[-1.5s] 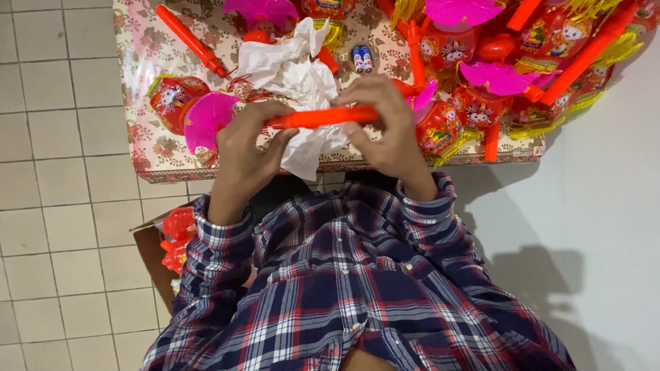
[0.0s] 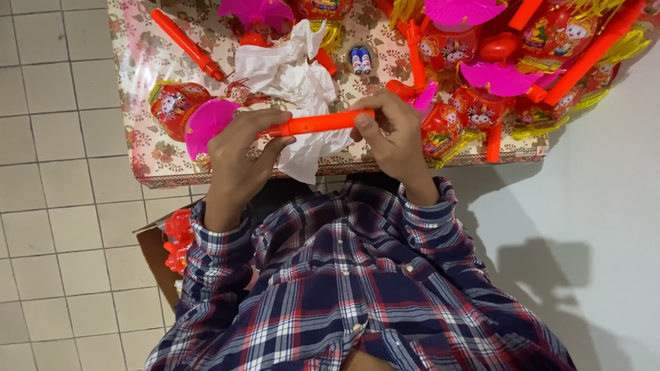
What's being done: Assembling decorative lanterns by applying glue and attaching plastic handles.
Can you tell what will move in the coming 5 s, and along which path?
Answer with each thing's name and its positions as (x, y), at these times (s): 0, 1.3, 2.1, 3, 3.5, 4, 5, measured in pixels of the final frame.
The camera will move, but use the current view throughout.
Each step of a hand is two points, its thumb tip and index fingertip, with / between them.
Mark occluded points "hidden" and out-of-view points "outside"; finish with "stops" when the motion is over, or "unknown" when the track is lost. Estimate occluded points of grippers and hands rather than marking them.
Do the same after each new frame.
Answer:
red lantern with pink canopy: (192, 116) (192, 116) (179, 117) (176, 135) (188, 129) (207, 129) (244, 117)
red plastic lantern handle: (320, 124) (310, 149) (294, 100) hidden hidden hidden hidden
crumpled white tissue: (293, 87) (293, 87) (293, 87) (277, 85) (285, 79) (293, 92) (282, 111)
left hand: (294, 135)/(288, 118) (303, 154)/(300, 140) (223, 163)/(196, 117) (143, 147)/(178, 102) (148, 138)/(186, 96) (172, 131)/(212, 100) (277, 135)/(272, 122)
right hand: (362, 115)/(352, 112) (324, 139)/(309, 152) (312, 115)/(309, 89) (281, 153)/(260, 105) (274, 122)/(274, 87) (289, 112)/(300, 88) (288, 118)/(286, 103)

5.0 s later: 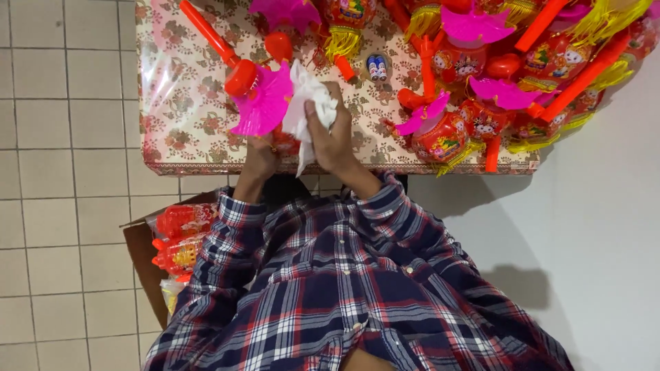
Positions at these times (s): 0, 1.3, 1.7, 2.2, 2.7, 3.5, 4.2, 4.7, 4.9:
red lantern with pink canopy: (270, 108) (275, 111) (284, 117) (288, 101) (298, 111) (290, 102) (292, 107) (298, 116) (289, 104)
red plastic lantern handle: hidden hidden (275, 188) (279, 158) (282, 160) (278, 156) (284, 163) (297, 167) (297, 157)
crumpled white tissue: (308, 105) (319, 99) (338, 111) (331, 101) (350, 82) (331, 106) (340, 100) (334, 96) (332, 98)
left hand: (291, 132)/(288, 119) (284, 139)/(286, 128) (285, 146)/(290, 129) (300, 137)/(290, 121) (293, 135)/(307, 120) (273, 125)/(283, 112) (285, 145)/(293, 123) (280, 151)/(296, 137) (281, 140)/(291, 128)
right hand: (310, 113)/(308, 99) (299, 127)/(302, 83) (327, 111)/(333, 103) (322, 116)/(336, 76) (357, 69)/(359, 71) (325, 105)/(326, 86) (323, 109)/(325, 89) (328, 100)/(325, 89) (326, 110)/(322, 115)

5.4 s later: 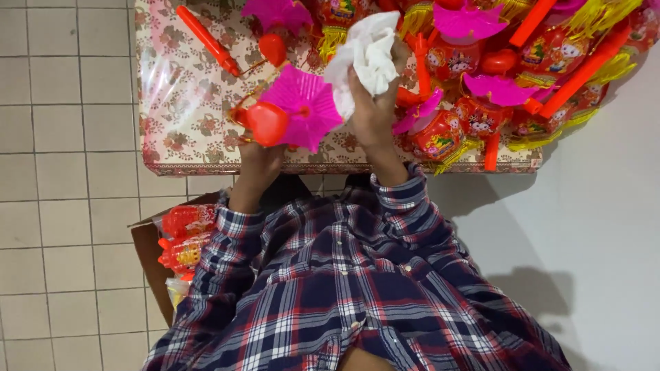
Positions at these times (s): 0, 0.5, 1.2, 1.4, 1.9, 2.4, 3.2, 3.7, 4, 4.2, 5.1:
red lantern with pink canopy: (299, 109) (298, 114) (305, 105) (307, 119) (313, 130) (294, 100) (263, 90) (209, 100) (211, 99) (248, 100) (434, 68)
red plastic lantern handle: hidden hidden hidden hidden hidden hidden hidden (214, 143) (217, 145) (240, 149) (373, 61)
crumpled white tissue: (366, 60) (328, 83) (380, 51) (365, 61) (319, 82) (344, 89) (317, 102) (278, 82) (300, 101) stops
left hand: (277, 144)/(274, 131) (272, 141)/(273, 129) (286, 133)/(285, 135) (290, 132)/(287, 110) (295, 137)/(292, 123) (290, 131)/(283, 116) (285, 126)/(266, 112) (199, 134)/(168, 106) (202, 135)/(180, 101) (247, 145)/(217, 94) (382, 77)/(368, 36)
right hand: (351, 69)/(389, 36) (315, 115)/(324, 62) (393, 54)/(400, 46) (368, 67)/(354, 39) (343, 102)/(327, 59) (344, 111)/(377, 72) (331, 120)/(338, 98) (288, 112)/(289, 54) (280, 115)/(283, 63) (278, 149)/(282, 67) (434, 103)/(491, 62)

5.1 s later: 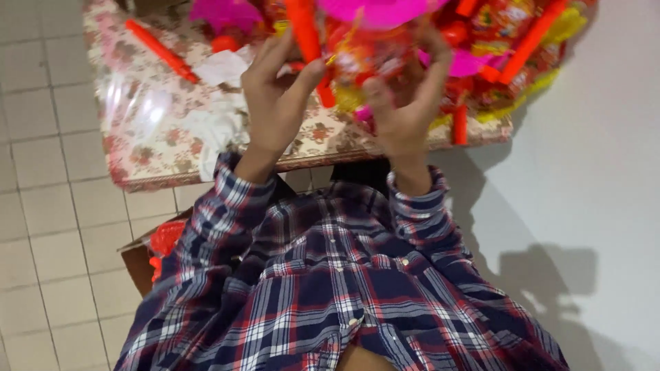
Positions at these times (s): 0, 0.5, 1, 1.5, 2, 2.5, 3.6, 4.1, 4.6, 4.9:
red lantern with pink canopy: (373, 46) (483, 32) (477, 30) (482, 32) (441, 39) stops
red plastic lantern handle: (310, 46) (461, 37) hidden hidden hidden hidden hidden hidden hidden hidden
left hand: (322, 61)/(302, 22) (474, 11)/(478, 5) unknown
right hand: (371, 79)/(422, 32) (514, 41)/(566, 3) (487, 44)/(546, 19) (470, 49)/(548, 22) (375, 59)/(382, 40) (439, 35)/(449, 7) (386, 114)/(459, 68) (396, 127)/(452, 76) (386, 139)/(409, 113) (245, 170)/(242, 161)

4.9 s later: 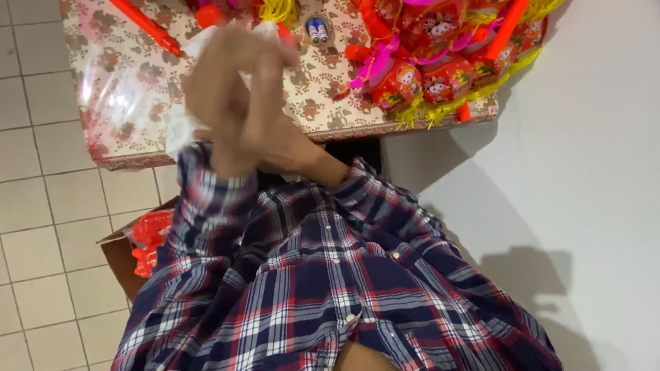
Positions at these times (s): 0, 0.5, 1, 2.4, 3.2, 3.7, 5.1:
crumpled white tissue: (192, 93) (230, 60) (244, 46) (251, 52) stops
red lantern with pink canopy: outside outside outside (74, 28) (115, 35) (115, 53) (115, 53)
red plastic lantern handle: (144, 23) (144, 23) (144, 23) (282, 73) (273, 76) (276, 86) (269, 85)
left hand: (329, 106)/(290, 65) (175, 47)/(193, 54) outside (51, 10)/(49, 19) (123, 53)/(90, 37) (270, 75)/(254, 57) (254, 74)/(243, 57)
right hand: (237, 142)/(234, 134) (243, 105)/(228, 98) (261, 81)/(246, 53) (259, 71)/(261, 50) (266, 73)/(261, 57) (277, 72)/(270, 63) (282, 67)/(283, 55)

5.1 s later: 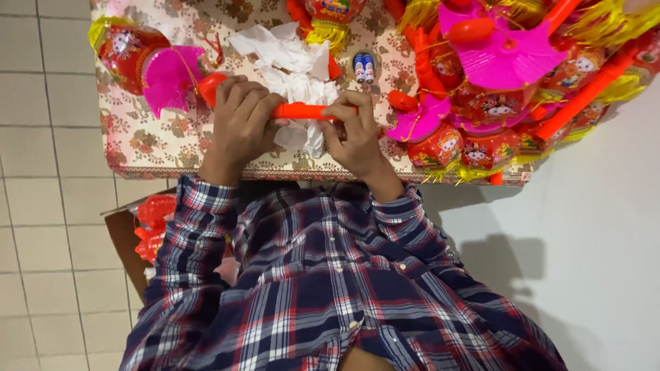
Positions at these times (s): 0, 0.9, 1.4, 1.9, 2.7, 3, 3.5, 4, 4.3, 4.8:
red plastic lantern handle: (301, 111) (301, 112) (302, 117) (313, 121) (273, 126) (280, 134) (284, 131) (288, 131) (289, 136) (197, 144)
blue and white battery: (359, 68) (359, 68) (359, 68) (359, 68) (359, 68) (352, 69) (311, 143) (324, 137) (317, 140) (189, 135)
blue and white battery: (368, 68) (368, 68) (368, 68) (368, 68) (368, 68) (351, 88) (316, 129) hidden hidden hidden
left hand: (291, 122)/(282, 96) (294, 118)/(285, 95) (297, 125)/(288, 100) (294, 120)/(288, 91) (278, 144)/(279, 123) (291, 151)/(282, 127) (300, 137)/(283, 120) (303, 139)/(286, 121) (306, 145)/(289, 125) (202, 149)/(199, 120)
right hand: (321, 118)/(326, 106) (320, 123)/(319, 104) (317, 128)/(313, 105) (322, 134)/(325, 111) (368, 95)/(357, 68) (366, 84)/(360, 61) (317, 141)/(315, 124) (327, 143)/(334, 125) (320, 147)/(337, 139) (298, 134)/(292, 125)

